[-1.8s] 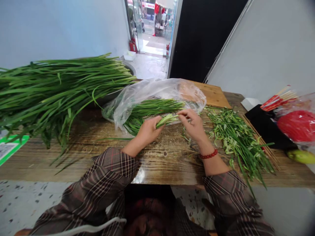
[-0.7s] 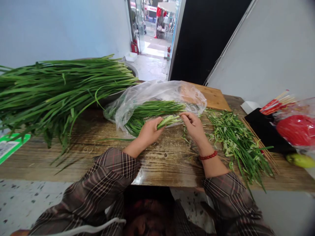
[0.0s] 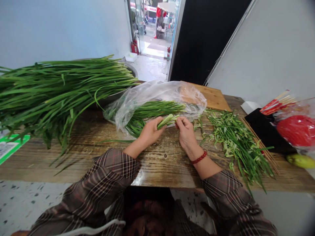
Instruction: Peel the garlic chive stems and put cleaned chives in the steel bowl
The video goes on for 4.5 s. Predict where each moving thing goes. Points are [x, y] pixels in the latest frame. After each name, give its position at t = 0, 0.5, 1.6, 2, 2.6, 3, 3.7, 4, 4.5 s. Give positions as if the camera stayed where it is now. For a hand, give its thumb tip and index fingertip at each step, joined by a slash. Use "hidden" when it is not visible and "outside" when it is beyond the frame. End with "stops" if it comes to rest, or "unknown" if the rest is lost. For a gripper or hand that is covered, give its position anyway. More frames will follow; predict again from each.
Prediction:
small bunch of garlic chives: [162, 123] [161, 123] [156, 117] [155, 119] [161, 122] [161, 122] [161, 122] [162, 122] [164, 124]
left hand: [166, 126]/[165, 127] [165, 126]/[163, 127] [161, 118]/[161, 122] [161, 118]/[162, 115] [165, 124]/[166, 124] [165, 124]/[165, 125] [165, 125]/[163, 127] [165, 125]/[165, 126] [163, 128]/[165, 128]
right hand: [177, 118]/[176, 122] [173, 123]/[173, 125] [183, 114]/[181, 113] [184, 119]/[183, 123] [182, 119]/[184, 128] [173, 124]/[176, 117] [194, 114]/[192, 111] [174, 125]/[174, 126] [185, 116]/[183, 119]

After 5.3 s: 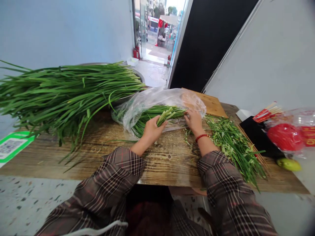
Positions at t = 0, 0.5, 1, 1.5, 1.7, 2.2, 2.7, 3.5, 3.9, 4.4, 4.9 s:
small bunch of garlic chives: [161, 119] [161, 120] [165, 123] [166, 125] stops
left hand: [166, 121]/[164, 123] [167, 120]/[165, 123] [169, 124]/[168, 122] [169, 126]/[167, 128] [169, 127]/[167, 129] [169, 127]/[168, 129] [169, 127]/[168, 129] [170, 127]/[167, 131] stops
right hand: [185, 116]/[183, 114] [189, 122]/[188, 125] [184, 124]/[183, 127] [180, 131]/[177, 123] [179, 131]/[177, 127] [197, 119]/[195, 119] [187, 128]/[186, 127] [183, 123]/[180, 121] [177, 129]/[178, 122] [188, 123]/[187, 126] [179, 124]/[179, 128]

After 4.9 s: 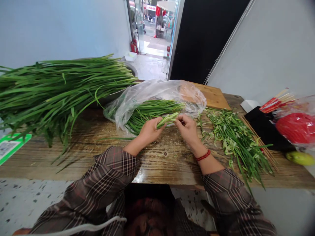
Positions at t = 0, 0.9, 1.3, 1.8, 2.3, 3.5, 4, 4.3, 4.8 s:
small bunch of garlic chives: [161, 122] [147, 111] [154, 115] [161, 120] [154, 114] [159, 120] stops
left hand: [166, 124]/[163, 128] [153, 110]/[151, 114] [158, 114]/[158, 115] [162, 122]/[160, 125] [159, 116]/[157, 118] [163, 122]/[162, 123] stops
right hand: [174, 120]/[175, 124] [179, 117]/[178, 117] [175, 117]/[174, 117] [176, 116]/[173, 116] [180, 109]/[178, 106] [173, 124]/[170, 121] [173, 123]/[172, 124] [189, 115]/[190, 114] [182, 125]/[183, 121]

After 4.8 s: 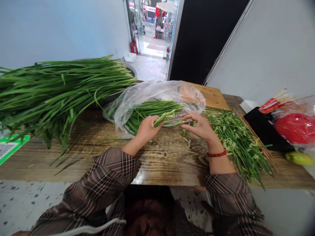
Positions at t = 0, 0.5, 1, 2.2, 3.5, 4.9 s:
small bunch of garlic chives: [158, 121] [159, 121] [159, 120] [159, 120] [147, 126] [147, 125]
left hand: [162, 123]/[161, 125] [162, 123]/[161, 125] [162, 123]/[161, 125] [163, 121]/[164, 118] [162, 126]/[163, 125] [162, 125]/[166, 112]
right hand: [181, 126]/[182, 122] [191, 122]/[192, 122] [195, 115]/[193, 112] [177, 122]/[175, 112] [191, 130]/[184, 100] [162, 118]/[162, 111]

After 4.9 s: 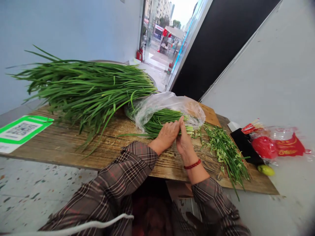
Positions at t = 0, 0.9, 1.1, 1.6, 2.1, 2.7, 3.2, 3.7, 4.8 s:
small bunch of garlic chives: [165, 127] [202, 120] [227, 118] [257, 140] [217, 152] [210, 145] [209, 145] [258, 128] [254, 132]
left hand: [176, 129]/[181, 119] [162, 122]/[166, 115] [160, 118]/[162, 114] [178, 114]/[179, 116] [207, 116]/[205, 119] [200, 134]/[199, 136] [191, 141]/[190, 145] [168, 126]/[170, 124] [176, 121]/[175, 126]
right hand: [181, 123]/[178, 117] [281, 106]/[261, 118] outside/[296, 121] outside [235, 125]/[222, 121] [230, 119]/[226, 121] [251, 119]/[236, 126] outside outside

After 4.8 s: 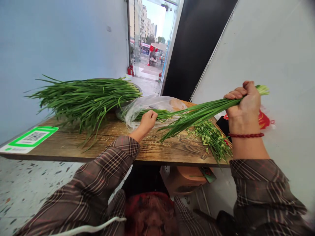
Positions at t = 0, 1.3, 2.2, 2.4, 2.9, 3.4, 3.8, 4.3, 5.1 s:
small bunch of garlic chives: [211, 109] [204, 105] [207, 104] [221, 100] [225, 99] [216, 101] [166, 123] [140, 97] [101, 86]
left hand: [157, 115]/[156, 118] [161, 114]/[161, 121] [167, 121]/[164, 126] [159, 125]/[157, 129] [156, 110]/[157, 112] [160, 120]/[160, 114] [190, 116]/[190, 113] [148, 104]/[145, 106] [124, 89]/[114, 82]
right hand: [248, 82]/[248, 85] [240, 79]/[237, 83] [246, 80]/[242, 82] [272, 79]/[265, 82] [275, 80]/[267, 83] [263, 80]/[257, 83] [199, 81]/[198, 90] [156, 114]/[153, 109] [141, 141]/[139, 142]

